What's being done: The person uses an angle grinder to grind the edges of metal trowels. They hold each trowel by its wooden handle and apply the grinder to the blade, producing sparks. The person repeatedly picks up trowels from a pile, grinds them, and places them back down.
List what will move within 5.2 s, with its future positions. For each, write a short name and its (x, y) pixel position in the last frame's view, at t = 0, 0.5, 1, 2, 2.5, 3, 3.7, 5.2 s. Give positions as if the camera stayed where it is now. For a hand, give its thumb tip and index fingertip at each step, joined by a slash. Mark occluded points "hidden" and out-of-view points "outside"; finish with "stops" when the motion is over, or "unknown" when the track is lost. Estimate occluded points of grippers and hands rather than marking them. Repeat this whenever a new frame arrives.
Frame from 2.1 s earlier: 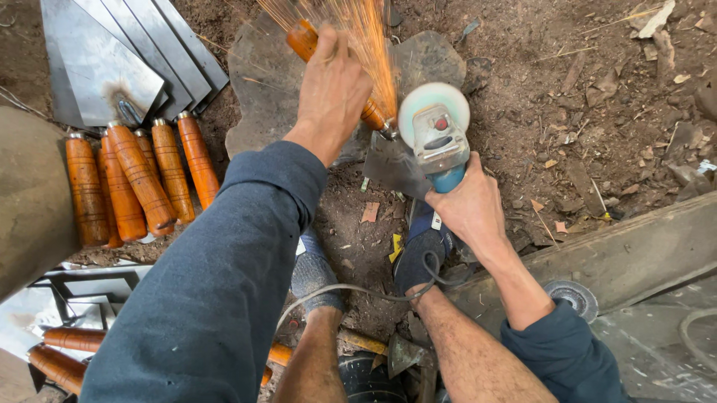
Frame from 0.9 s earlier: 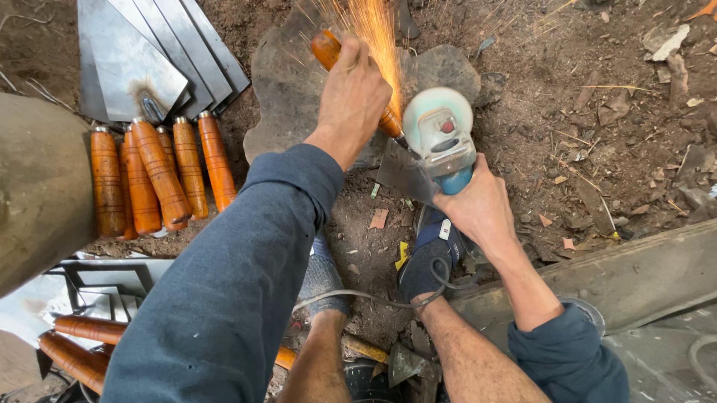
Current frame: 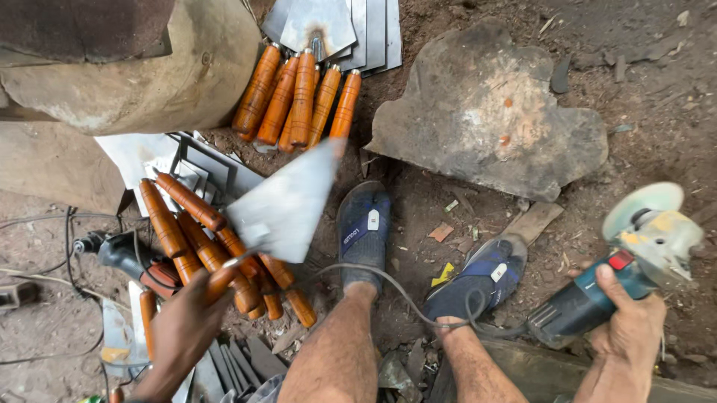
angle grinder: (622, 269) (607, 270) (604, 273) (562, 234) (551, 229) (557, 215) (562, 211) (575, 201)
wooden-handled metal trowel: (249, 253) (95, 244) (139, 177) (196, 165) stops
wooden-handled metal trowel: (311, 47) (311, 47) (311, 47) (486, 191) (485, 191) (484, 191) (484, 190) (488, 187)
left hand: (231, 295)/(216, 287) (114, 256)/(102, 256) (186, 207)/(175, 218) (497, 252)/(491, 241) (498, 254)/(495, 242) (500, 255)/(497, 242) (489, 250)/(486, 236) (490, 250)/(486, 241)
right hand: (603, 272)/(613, 256) (593, 267)/(596, 256) (583, 276)/(589, 259) (537, 263)/(569, 256) (531, 262)/(562, 255) (533, 252)/(571, 243) (536, 249)/(575, 237) (544, 238)/(580, 227)

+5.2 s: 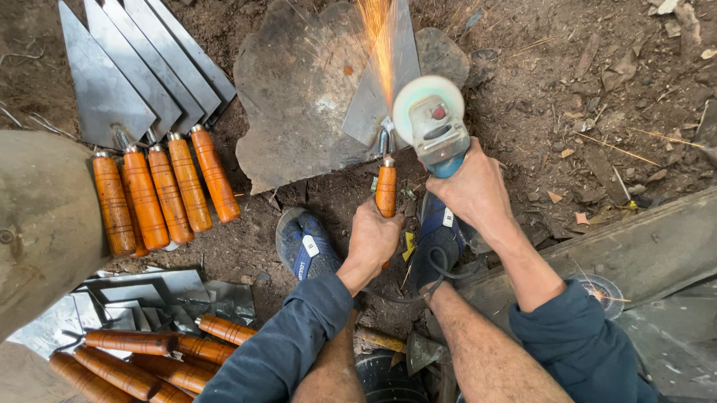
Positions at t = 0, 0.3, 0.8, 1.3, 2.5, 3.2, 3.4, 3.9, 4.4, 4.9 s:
angle grinder: (437, 133) (437, 138) (434, 154) (432, 162) (479, 134) (449, 152) (447, 154) (445, 146) (436, 135) (441, 125)
wooden-handled metal trowel: (385, 146) (386, 143) (385, 141) (382, 142) (382, 146) (396, 131) (395, 131) (395, 133) stops
left hand: (402, 218)/(395, 211) (406, 213)/(398, 210) (409, 208)/(403, 201) (410, 207)/(402, 197) (314, 176)/(314, 161) (352, 67)/(351, 60) (354, 67)/(353, 60) (356, 71)/(352, 66) stops
right hand: (432, 183)/(457, 151) (432, 185)/(457, 155) (434, 197)/(458, 166) (434, 203)/(460, 171) (463, 186)/(476, 155) (448, 197)/(469, 171) (447, 199)/(467, 170) (446, 193)/(468, 162) (438, 181)/(463, 147) (438, 175)/(467, 145)

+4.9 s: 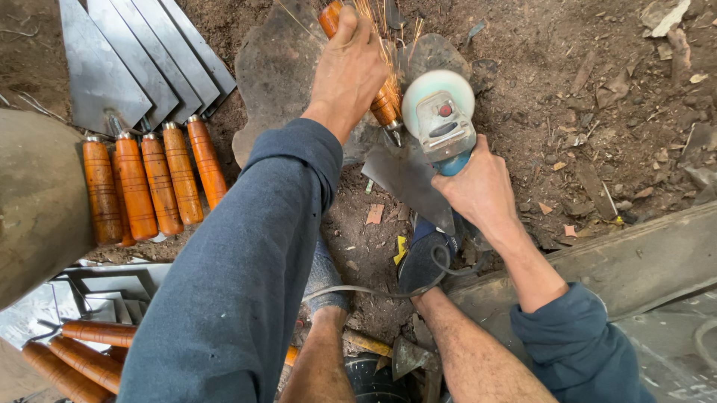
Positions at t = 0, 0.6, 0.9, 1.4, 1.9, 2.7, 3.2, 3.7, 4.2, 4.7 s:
angle grinder: (445, 128) (431, 130) (439, 140) (442, 142) (446, 145) (461, 135) (499, 190) (481, 188) (489, 188) (497, 175)
wooden-handled metal trowel: (397, 135) (391, 128) (400, 133) (398, 135) (401, 134) (397, 140) outside outside (14, 366) (14, 366)
wooden-handled metal trowel: (99, 130) (99, 130) (99, 130) (99, 130) (99, 130) (99, 130) (99, 130) (99, 130) (96, 120) (124, 70)
left hand: (363, 69)/(361, 62) (357, 70)/(354, 61) (366, 75)/(360, 69) (347, 81)/(344, 67) (341, 87)/(339, 81) (347, 122)/(348, 122) outside outside (74, 186)/(58, 161) (148, 110)/(80, 76)
right hand: (439, 176)/(468, 149) (431, 180)/(460, 149) (424, 184)/(451, 155) (431, 187)/(458, 158) (434, 189)/(465, 165) (447, 185)/(465, 174) (479, 193)/(487, 175) (462, 199)/(467, 179) (469, 198)/(474, 178) (475, 199)/(480, 183)

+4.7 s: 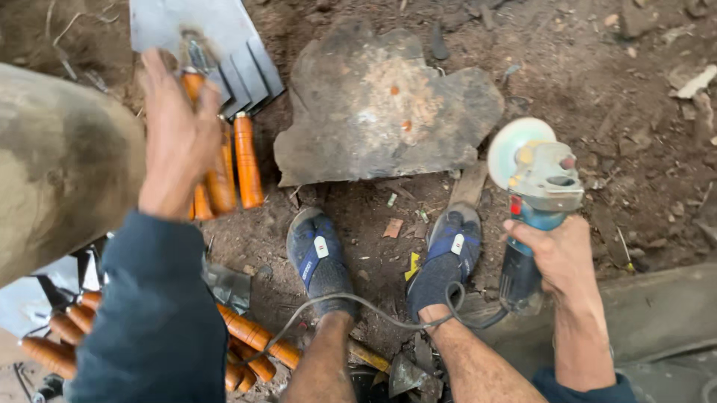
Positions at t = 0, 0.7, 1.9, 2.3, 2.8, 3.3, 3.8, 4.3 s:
angle grinder: (536, 207) (467, 199) (462, 182) (459, 171) (468, 162) (465, 172) (470, 175) (466, 183)
wooden-handled metal trowel: (193, 62) (402, 179) (405, 177) (406, 179) (407, 174) stops
left hand: (228, 98)/(177, 59) (433, 251)/(426, 245) (428, 249)/(422, 246) (422, 252)/(416, 246) (421, 252)/(414, 245) (425, 249)/(420, 245) (430, 248)/(424, 242) (433, 245)/(427, 236)
right hand: (511, 227)/(516, 213) (462, 239)/(487, 216) (459, 228)/(490, 196) (459, 216)/(491, 182) (462, 211)/(492, 181) (460, 215)/(487, 189) (460, 222)/(487, 194) (461, 229)/(487, 200)

